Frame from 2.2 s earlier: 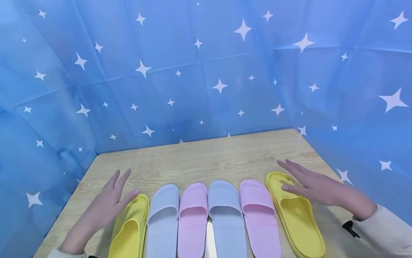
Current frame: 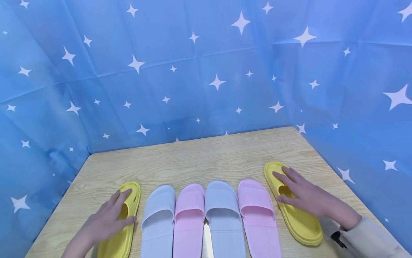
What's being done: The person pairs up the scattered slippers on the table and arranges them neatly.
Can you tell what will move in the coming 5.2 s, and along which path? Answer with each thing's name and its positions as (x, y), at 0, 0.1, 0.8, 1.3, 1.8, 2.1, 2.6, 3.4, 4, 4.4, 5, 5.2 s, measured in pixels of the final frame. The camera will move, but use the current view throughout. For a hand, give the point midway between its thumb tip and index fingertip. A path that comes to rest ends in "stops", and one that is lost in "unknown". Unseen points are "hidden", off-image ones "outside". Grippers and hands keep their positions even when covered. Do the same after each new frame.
yellow slipper: (120, 219) (120, 215) (129, 199) (131, 190) (133, 186) (134, 185) (134, 185) (136, 179) (139, 171) (140, 169) (144, 167) (144, 167)
yellow slipper: (292, 201) (292, 199) (285, 185) (281, 178) (278, 174) (277, 174) (278, 173) (272, 163) (271, 157) (268, 154) stops
left hand: (140, 203) (140, 199) (145, 182) (148, 176) (150, 173) (148, 172) (142, 182) (145, 175) (147, 177) (148, 177) (153, 173) (153, 174)
right hand: (281, 184) (280, 183) (275, 171) (271, 165) (269, 161) (271, 162) (275, 173) (272, 161) (276, 166) stops

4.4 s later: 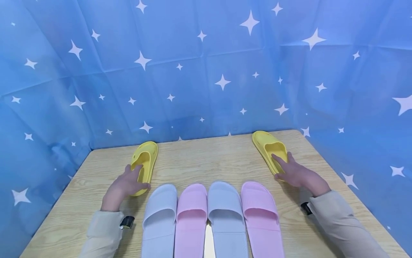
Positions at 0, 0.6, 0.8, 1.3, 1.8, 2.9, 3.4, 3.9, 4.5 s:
yellow slipper: (143, 167) (146, 165) (147, 165) (149, 164) (153, 163) (158, 163) (160, 163) (167, 162) (177, 161)
left hand: (150, 175) (155, 172) (155, 172) (157, 169) (161, 169) (165, 170) (169, 169) (176, 170) (187, 169)

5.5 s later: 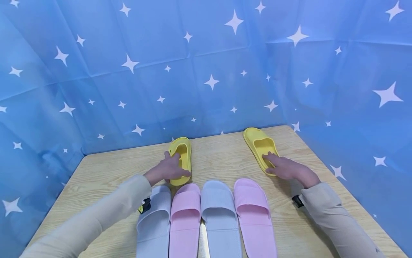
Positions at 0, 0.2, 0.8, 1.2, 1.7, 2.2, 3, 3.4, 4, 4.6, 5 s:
yellow slipper: (180, 161) (184, 160) (194, 157) (198, 157) (204, 155) (214, 154) (227, 152) (233, 151) (247, 152) (260, 150) (259, 150)
yellow slipper: (263, 150) (263, 150) (263, 150) (263, 150) hidden hidden (266, 151) (270, 151) (273, 149) (282, 148) (280, 148)
left hand: (191, 165) (195, 164) (204, 161) (208, 161) (214, 160) (224, 158) (238, 157) (245, 155) (260, 156) (270, 158) (267, 156)

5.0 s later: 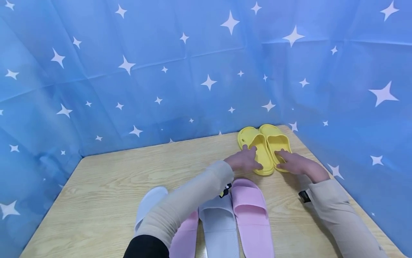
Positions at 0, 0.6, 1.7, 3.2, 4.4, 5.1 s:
pink slipper: (185, 225) (185, 225) (185, 225) (183, 220) (181, 215) (186, 198)
pink slipper: (252, 216) (252, 216) (252, 216) (253, 217) (251, 204) (245, 192)
left hand: (264, 156) (240, 146) (186, 167) (198, 215) (198, 194) (195, 181)
right hand: (281, 158) (280, 158) (254, 168) (242, 206) (236, 190) (234, 177)

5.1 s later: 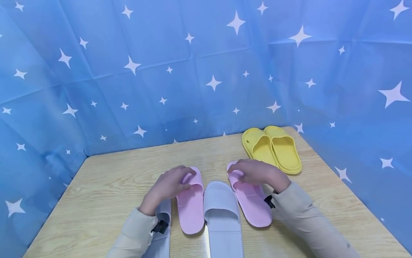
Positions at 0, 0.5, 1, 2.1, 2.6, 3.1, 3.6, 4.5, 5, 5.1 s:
pink slipper: (190, 199) (190, 201) (191, 195) (190, 188) (190, 187) (189, 186) (189, 184) (190, 177) stops
pink slipper: (250, 193) (250, 193) (248, 188) (245, 183) (244, 182) (243, 181) (242, 177) (241, 174) stops
left hand: (199, 182) (192, 185) (191, 179) (188, 175) (194, 177) (201, 207) (203, 205) (202, 197) (204, 194) (204, 192)
right hand: (238, 178) (242, 177) (243, 172) (245, 166) (239, 168) (245, 203) (248, 201) (246, 195) stops

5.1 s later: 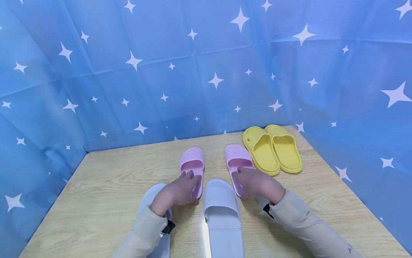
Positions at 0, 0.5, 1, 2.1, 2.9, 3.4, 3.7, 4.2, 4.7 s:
pink slipper: (191, 172) (194, 168) (194, 168) (197, 164) (201, 160) (205, 158) stops
pink slipper: (241, 169) (240, 167) (239, 165) (239, 162) (238, 161) (237, 158) stops
left hand: (205, 190) (206, 185) (205, 185) (208, 179) (212, 177) (214, 174) stops
right hand: (245, 191) (245, 189) (244, 187) (244, 184) (242, 180) (240, 176) (239, 176) (240, 174) (238, 172)

